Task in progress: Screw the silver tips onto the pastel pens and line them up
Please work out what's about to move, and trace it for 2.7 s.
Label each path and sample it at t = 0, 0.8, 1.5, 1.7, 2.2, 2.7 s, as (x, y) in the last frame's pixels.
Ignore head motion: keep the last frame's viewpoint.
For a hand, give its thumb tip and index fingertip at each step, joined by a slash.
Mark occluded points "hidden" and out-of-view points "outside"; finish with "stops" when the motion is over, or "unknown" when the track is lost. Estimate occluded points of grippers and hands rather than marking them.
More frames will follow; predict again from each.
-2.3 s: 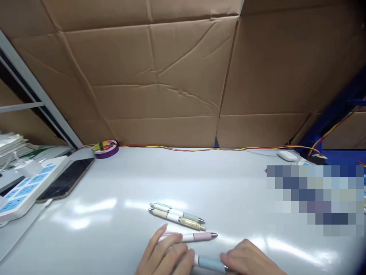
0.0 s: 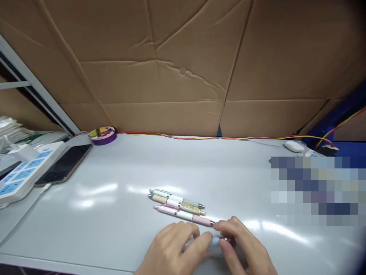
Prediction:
pastel blue pen: (194, 240) (192, 244) (186, 240) (188, 243) (185, 232) (183, 226)
silver pen tip: (224, 240) (223, 253) (221, 239) (223, 242) hidden hidden
left hand: (207, 248)/(209, 238) (202, 251)/(211, 240) (200, 240)/(206, 233) (200, 248)/(215, 236) (196, 235)/(208, 229) (192, 226)/(204, 218)
right hand: (221, 240)/(213, 233) (228, 262)/(221, 256) (225, 243)/(217, 239) (229, 247)/(221, 243) (240, 228)/(230, 222) (230, 221)/(221, 207)

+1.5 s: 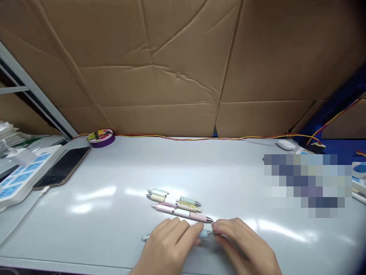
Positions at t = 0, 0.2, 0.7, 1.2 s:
pastel blue pen: (183, 235) (185, 238) (182, 228) (180, 223)
left hand: (196, 235)/(203, 229) (196, 242)/(211, 231) (192, 230)/(204, 225) (188, 223)/(200, 215)
right hand: (220, 237)/(212, 233) (223, 239)/(216, 236) (234, 223)/(225, 218) (225, 217)/(217, 204)

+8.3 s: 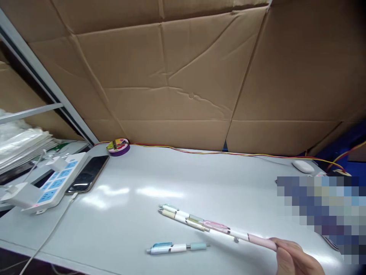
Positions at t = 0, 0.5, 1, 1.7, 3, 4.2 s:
pastel pink pen: hidden hidden (242, 233) (204, 239) (196, 222) (198, 210)
silver pen tip: hidden hidden hidden hidden (218, 229) (220, 203)

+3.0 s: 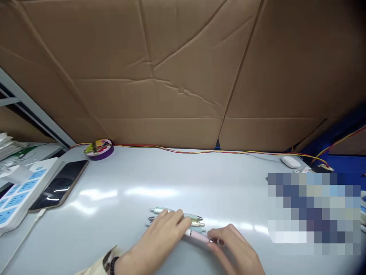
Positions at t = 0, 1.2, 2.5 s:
pastel pink pen: (189, 233) (191, 222) (181, 214)
silver pen tip: (213, 241) (215, 212) (219, 201)
left hand: (173, 225)/(184, 231) (192, 221)/(203, 214) (180, 214)/(187, 210)
right hand: (212, 240)/(209, 241) (221, 212)/(217, 213) (226, 205)/(219, 197)

